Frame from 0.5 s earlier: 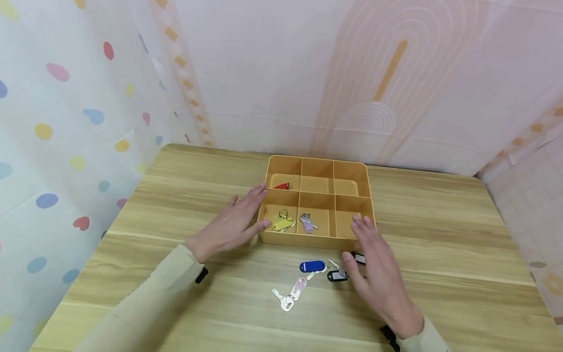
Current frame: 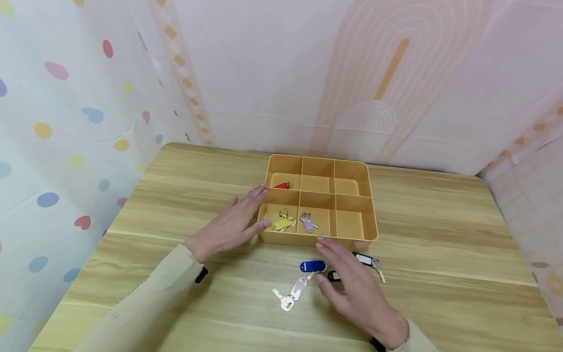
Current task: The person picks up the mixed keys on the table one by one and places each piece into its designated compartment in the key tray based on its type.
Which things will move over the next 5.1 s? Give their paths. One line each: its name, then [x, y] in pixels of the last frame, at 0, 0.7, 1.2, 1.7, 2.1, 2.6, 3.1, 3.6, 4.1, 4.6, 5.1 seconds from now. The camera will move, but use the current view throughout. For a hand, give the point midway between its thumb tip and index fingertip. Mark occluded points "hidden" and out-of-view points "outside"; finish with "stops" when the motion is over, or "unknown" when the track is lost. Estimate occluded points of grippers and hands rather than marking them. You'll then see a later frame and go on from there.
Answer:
key with pink tag: [293, 294] [293, 294] [287, 299] [288, 299] [290, 299] [291, 291] [308, 284] [313, 276] [324, 264] [338, 248] hidden
right hand: [303, 258] [276, 279] [271, 294] [274, 296] [278, 295] [281, 289] [289, 277] [297, 270] [307, 259] [326, 243] unknown

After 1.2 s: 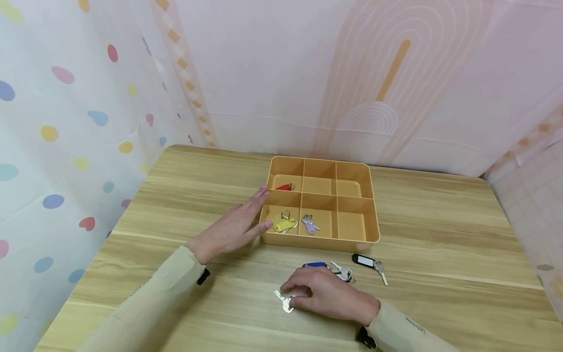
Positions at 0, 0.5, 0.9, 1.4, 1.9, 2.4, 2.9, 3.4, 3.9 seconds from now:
key with pink tag: [289, 300] [290, 301] [291, 301] [292, 293] [309, 286] [314, 278] [325, 266] [339, 249] hidden
right hand: [273, 295] [276, 297] [280, 297] [283, 291] [291, 278] [298, 271] [309, 261] [327, 245] unknown

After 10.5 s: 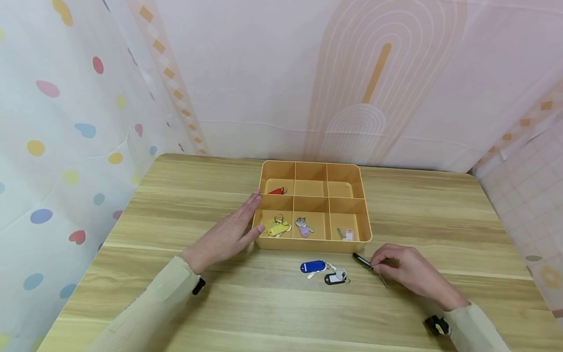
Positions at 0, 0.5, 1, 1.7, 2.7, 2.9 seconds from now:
key with black tag: [366, 263] [370, 262] [378, 265] [378, 253] [371, 234] [370, 230]
right hand: [358, 266] [363, 263] [367, 259] [369, 248] [364, 229] [363, 224]

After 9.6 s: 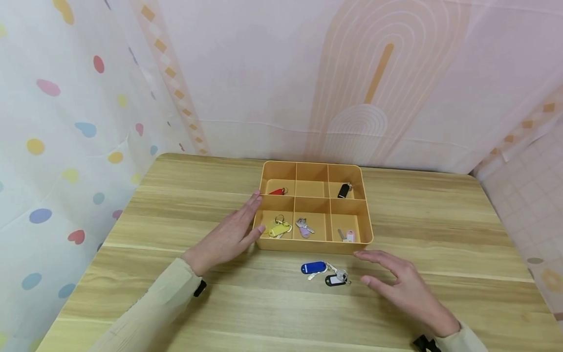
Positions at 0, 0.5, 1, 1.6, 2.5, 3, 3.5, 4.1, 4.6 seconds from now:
key with black tag: [338, 279] [338, 279] [338, 279] [337, 278] [336, 277] [336, 277] [340, 280] [345, 281] [357, 275]
right hand: [344, 265] [336, 271] [329, 276] [328, 278] [328, 277] [329, 279] [334, 279] [338, 277] [346, 272]

